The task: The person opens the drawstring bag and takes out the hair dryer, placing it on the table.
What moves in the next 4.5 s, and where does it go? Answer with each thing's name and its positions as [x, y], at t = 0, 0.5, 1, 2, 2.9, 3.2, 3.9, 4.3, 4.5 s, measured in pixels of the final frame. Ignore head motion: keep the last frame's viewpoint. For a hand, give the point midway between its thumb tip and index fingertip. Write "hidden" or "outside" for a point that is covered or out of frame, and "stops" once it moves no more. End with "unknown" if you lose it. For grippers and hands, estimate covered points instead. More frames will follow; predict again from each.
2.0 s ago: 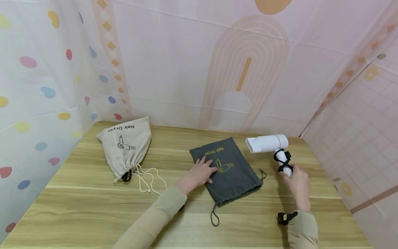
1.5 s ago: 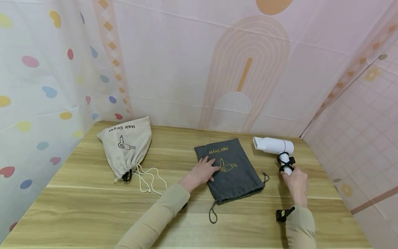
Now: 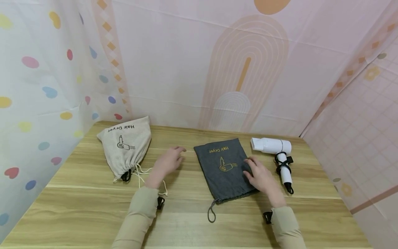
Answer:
beige drawstring bag: [126, 145] [126, 145] [125, 144] [139, 145] [164, 147] [171, 147] [184, 148] [187, 148] [188, 149]
dark gray drawstring bag: [226, 169] [226, 169] [228, 166] [233, 162] stops
left hand: [177, 153] [140, 148] [130, 155] [145, 156] [169, 159] [177, 162] [187, 165] [190, 166] [191, 167]
right hand: [234, 165] [225, 175] [224, 175] [227, 171] unknown

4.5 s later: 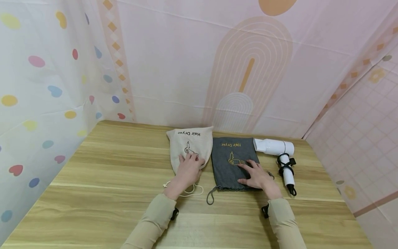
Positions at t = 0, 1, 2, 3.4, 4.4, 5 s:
left hand: [193, 167] [171, 169] [175, 173] [170, 172] [168, 172] [166, 171]
right hand: [229, 171] [198, 166] [185, 172] [190, 171] [193, 171] [199, 172]

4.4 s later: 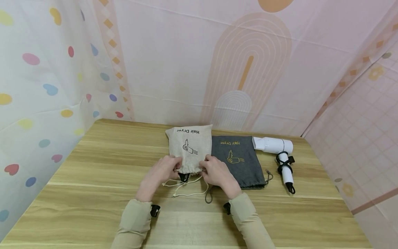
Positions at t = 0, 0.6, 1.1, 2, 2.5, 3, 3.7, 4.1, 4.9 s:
left hand: [167, 171] [164, 170] [166, 172] [166, 171] [167, 168] [164, 167] stops
right hand: [192, 170] [198, 171] [196, 173] [196, 169] [198, 167] [201, 166] [202, 166] [204, 167] [188, 169]

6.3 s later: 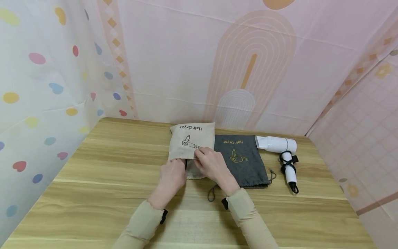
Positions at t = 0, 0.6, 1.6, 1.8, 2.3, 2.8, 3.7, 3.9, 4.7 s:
beige drawstring bag: [192, 146] [192, 146] [188, 152] [187, 153] [187, 156] [187, 156] [188, 157] stops
left hand: [174, 168] [172, 166] [158, 164] [155, 163] [152, 161] [152, 161] [152, 160] [153, 159] [152, 163]
right hand: [187, 158] [186, 161] [198, 160] [201, 158] [209, 150] [211, 149] [215, 152] [216, 153] [216, 155]

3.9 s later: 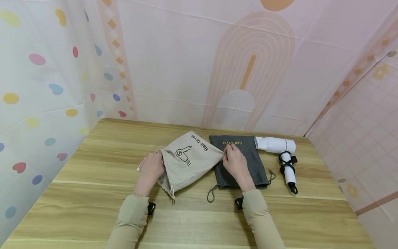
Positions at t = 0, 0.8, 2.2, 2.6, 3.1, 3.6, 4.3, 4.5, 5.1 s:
left hand: [152, 160] [152, 163] [152, 168] [154, 166] [156, 167] [154, 169] [151, 169] stops
right hand: [216, 153] [216, 156] [221, 154] [219, 154] [220, 152] [224, 150] stops

